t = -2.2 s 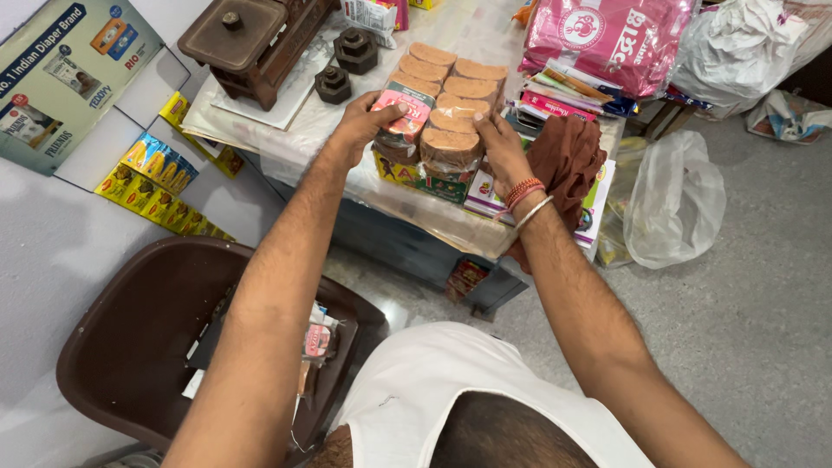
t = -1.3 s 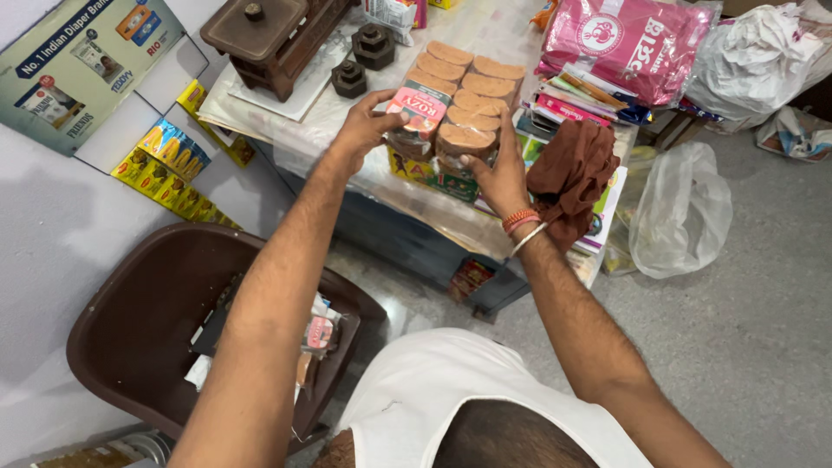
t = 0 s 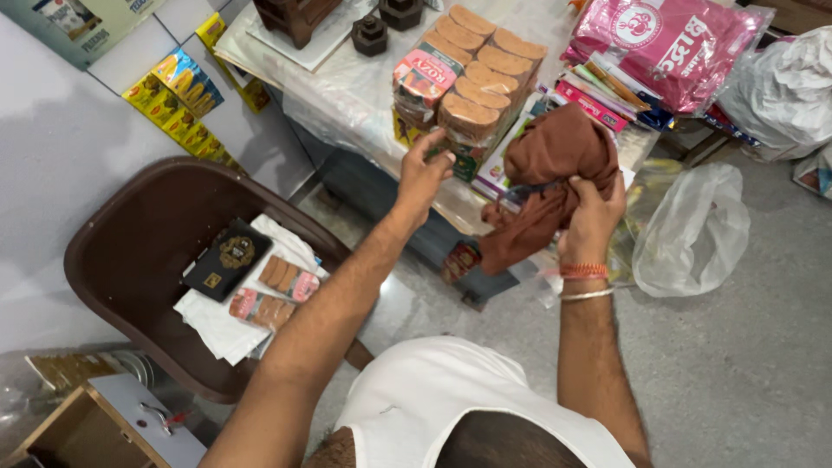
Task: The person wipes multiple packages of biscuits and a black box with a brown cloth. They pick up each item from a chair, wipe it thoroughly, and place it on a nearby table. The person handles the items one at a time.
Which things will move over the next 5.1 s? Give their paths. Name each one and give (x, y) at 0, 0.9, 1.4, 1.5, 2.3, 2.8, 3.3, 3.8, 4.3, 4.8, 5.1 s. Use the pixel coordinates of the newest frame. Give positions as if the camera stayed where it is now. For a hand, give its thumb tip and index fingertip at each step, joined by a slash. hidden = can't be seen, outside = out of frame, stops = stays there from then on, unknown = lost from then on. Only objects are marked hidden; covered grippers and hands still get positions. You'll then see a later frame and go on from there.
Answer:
brown cloth: (553, 175) (247, 250) (239, 285) (248, 284) (273, 286) (258, 269) (269, 263) (210, 242) (157, 241) (66, 210) (133, 282)
clear Rozy biscuit pack with pink label: (263, 309) (263, 309) (263, 309) (263, 309) (254, 332) (212, 350) (209, 295) (212, 251) (180, 239) (183, 231) (119, 217)
left hand: (451, 158)/(445, 132) (247, 261)/(233, 244) (229, 318)/(231, 324) (231, 321)/(226, 336) (246, 309)/(213, 340) (202, 324)/(154, 348) (172, 301)/(143, 298) (146, 308)/(91, 247) (92, 300)/(54, 239) (82, 292)/(77, 227) outside/(5, 218)
right hand: (573, 179)/(595, 150) (267, 235)/(242, 261) (245, 277)/(250, 272) (252, 276)/(257, 270) (279, 281)/(283, 271) (262, 263)/(265, 251) (280, 255)/(282, 239) (208, 236)/(206, 205) (150, 236)/(156, 186) (76, 212)/(76, 128) (139, 279)/(128, 223)

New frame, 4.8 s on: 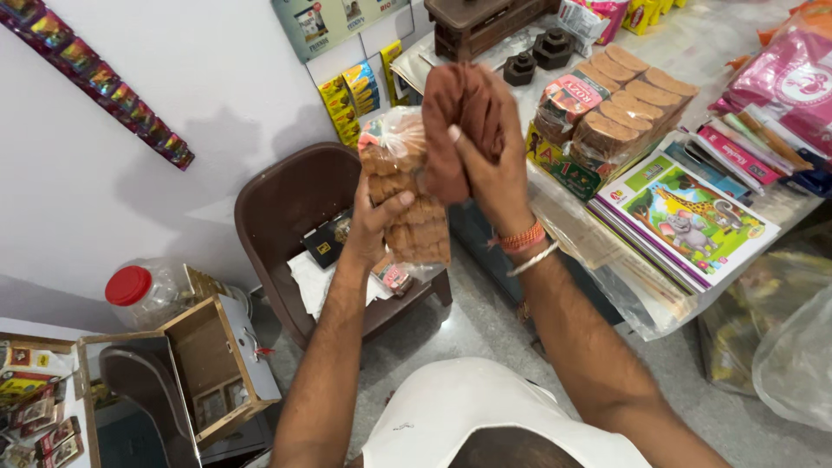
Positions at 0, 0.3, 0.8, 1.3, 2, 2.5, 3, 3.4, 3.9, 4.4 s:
brown cloth: (460, 127) (441, 196) (439, 136) (430, 165) (475, 206) (474, 203) (502, 128) (468, 183) (488, 142) (450, 195)
clear Rozy biscuit pack with pink label: (403, 191) (374, 168) (386, 175) (378, 159) (423, 164) (428, 166) (430, 194) (410, 171) (415, 190) (385, 165)
left hand: (403, 196)/(396, 156) (372, 174)/(374, 136) (383, 182)/(395, 141) (383, 165)/(380, 128) (405, 172)/(418, 120) (411, 149)/(390, 109) (428, 202)/(401, 141) (406, 170)/(379, 127) (403, 189)/(408, 138) (378, 159)/(377, 125)
right hand: (450, 133)/(481, 78) (437, 197)/(448, 156) (440, 141)/(466, 92) (437, 166)/(457, 127) (481, 175)/(447, 172) (485, 170)/(465, 156) (508, 125)/(513, 101) (477, 178)/(486, 149) (491, 137)/(503, 114) (454, 188)/(466, 159)

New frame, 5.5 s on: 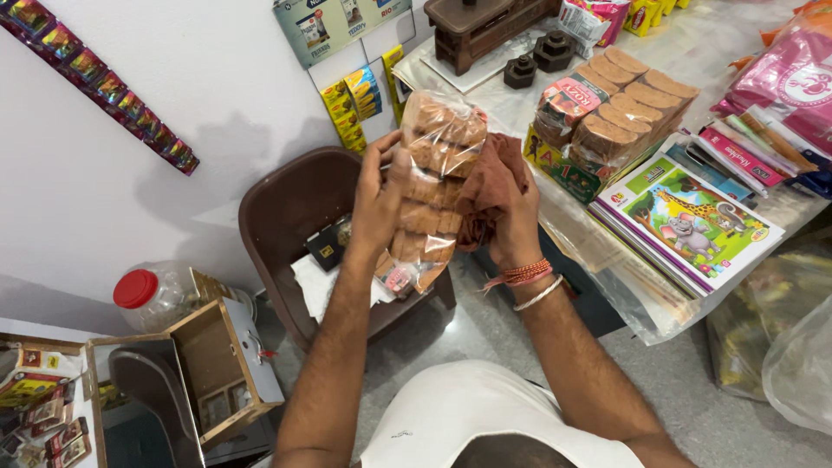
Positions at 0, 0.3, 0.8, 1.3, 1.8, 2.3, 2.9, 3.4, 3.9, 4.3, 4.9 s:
brown cloth: (491, 186) (496, 148) (451, 206) (492, 128) (451, 217) (480, 210) (477, 189) (476, 143) (463, 215) (478, 151) (477, 205)
clear Rozy biscuit pack with pink label: (433, 189) (431, 199) (391, 171) (418, 202) (381, 158) (408, 173) (422, 188) (412, 197) (384, 183) (405, 197) (381, 142)
left hand: (413, 160)/(398, 130) (439, 188)/(408, 136) (391, 164)/(379, 130) (410, 190)/(417, 145) (362, 155)/(363, 119) (366, 159)/(398, 143) (429, 181)/(378, 122) (401, 183)/(400, 136) (344, 160)/(372, 137) (373, 164)/(405, 148) (339, 126)/(345, 100)
right hand: (498, 161)/(493, 142) (499, 138)/(518, 113) (456, 201)/(477, 170) (495, 118)/(514, 93) (455, 208)/(466, 183) (484, 186)/(459, 172) (484, 166)/(479, 146) (481, 135)/(491, 109) (466, 196)/(454, 181) (495, 139)/(481, 124) (485, 201)/(469, 184)

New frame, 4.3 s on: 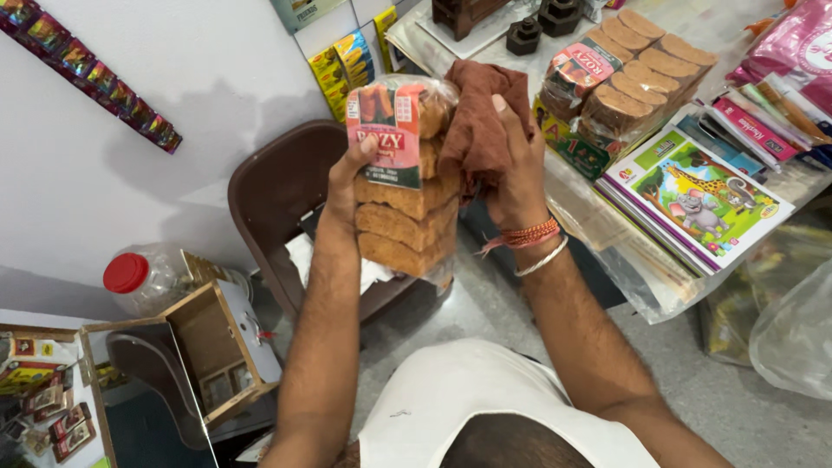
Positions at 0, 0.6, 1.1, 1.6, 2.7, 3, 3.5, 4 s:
brown cloth: (484, 124) (480, 182) (543, 158) (667, 158) outside stops
clear Rozy biscuit pack with pink label: (403, 173) (377, 113) (453, 129) (557, 166) (747, 31) (780, 5) outside (654, 5)
left hand: (368, 138)/(402, 119) (330, 95)/(336, 64) (422, 119)/(420, 77) (547, 162)/(524, 88) (712, 9)/outside outside (630, 4)/(627, 17) (605, 12)/(609, 23)
right hand: (500, 110)/(484, 93) (487, 176)/(470, 158) (535, 161)/(495, 147) (708, 144)/(692, 128) (752, 121)/(698, 106) (813, 53)/(753, 48) outside outside

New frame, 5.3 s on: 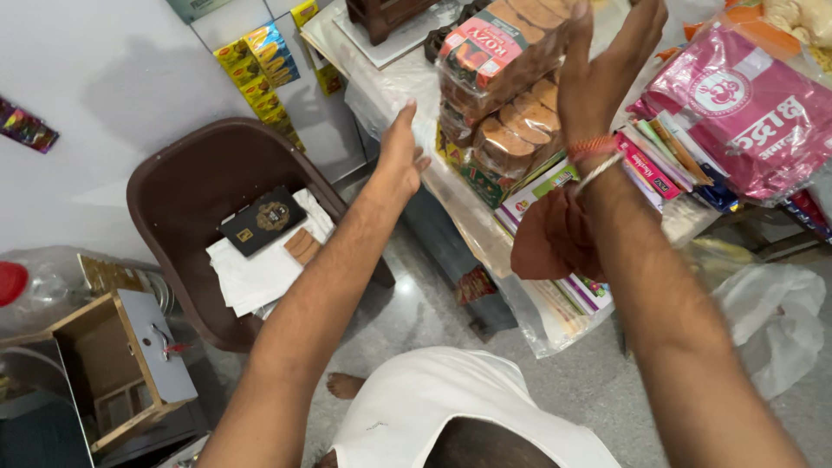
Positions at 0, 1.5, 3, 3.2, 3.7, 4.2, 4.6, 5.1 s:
brown cloth: (553, 237) (553, 237) (553, 237) (553, 237) (579, 252) (486, 283) (321, 373) (348, 294)
clear Rozy biscuit pack with pink label: (306, 248) (297, 263) (315, 263) (345, 253) (389, 261) (359, 275) (347, 290) (352, 315)
left hand: (411, 105)/(408, 119) (304, 279)/(295, 288) (306, 286)/(297, 273) (330, 278)/(321, 260) (375, 290)/(362, 268) (342, 320)/(326, 289) (320, 355)/(311, 318) (318, 367)/(309, 325)
right hand: (578, 23)/outside (304, 279)/(315, 271) (329, 286)/(335, 263) (374, 281)/(383, 250) (544, 274)/(576, 236) (506, 308)/(527, 266) (324, 405)/(311, 359) (345, 305)/(347, 269)

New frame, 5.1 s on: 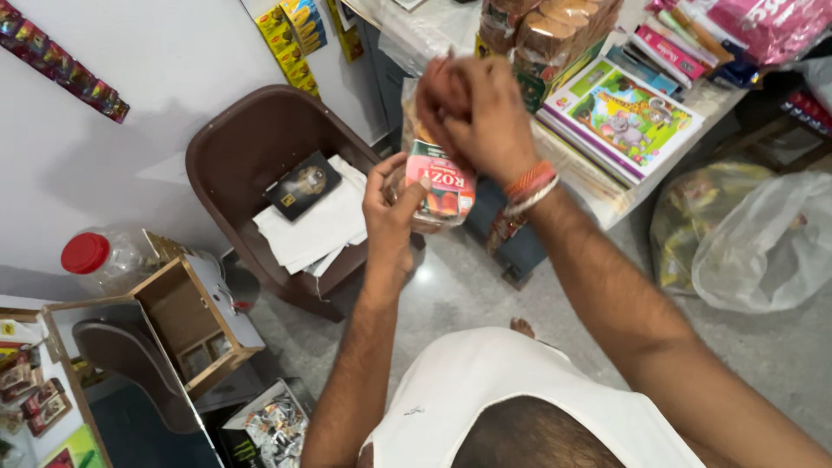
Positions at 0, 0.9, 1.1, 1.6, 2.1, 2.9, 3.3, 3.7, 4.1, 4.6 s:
brown cloth: (449, 104) (464, 109) (459, 139) (527, 90) (517, 115) (517, 80) (510, 191) (495, 163) (527, 131) (526, 161)
clear Rozy biscuit pack with pink label: (437, 162) (465, 171) (450, 137) (465, 120) (461, 110) (468, 162) (484, 134) (453, 107) (466, 98) (488, 96)
left hand: (423, 184)/(406, 158) (447, 163)/(434, 137) (418, 153)/(407, 137) (426, 144)/(438, 126) (416, 142)/(429, 119) (385, 166)/(412, 153) (399, 150)/(430, 136) (390, 139)/(409, 120) (409, 134)/(422, 112) (485, 143)/(458, 89)
right hand: (446, 116)/(452, 66) (459, 118)/(469, 66) (461, 154)/(472, 96) (524, 87)/(547, 58) (520, 100)/(549, 73) (531, 86)/(509, 73) (525, 119)/(505, 121) (509, 139)/(490, 143) (531, 114)/(518, 108) (554, 112)/(526, 99)

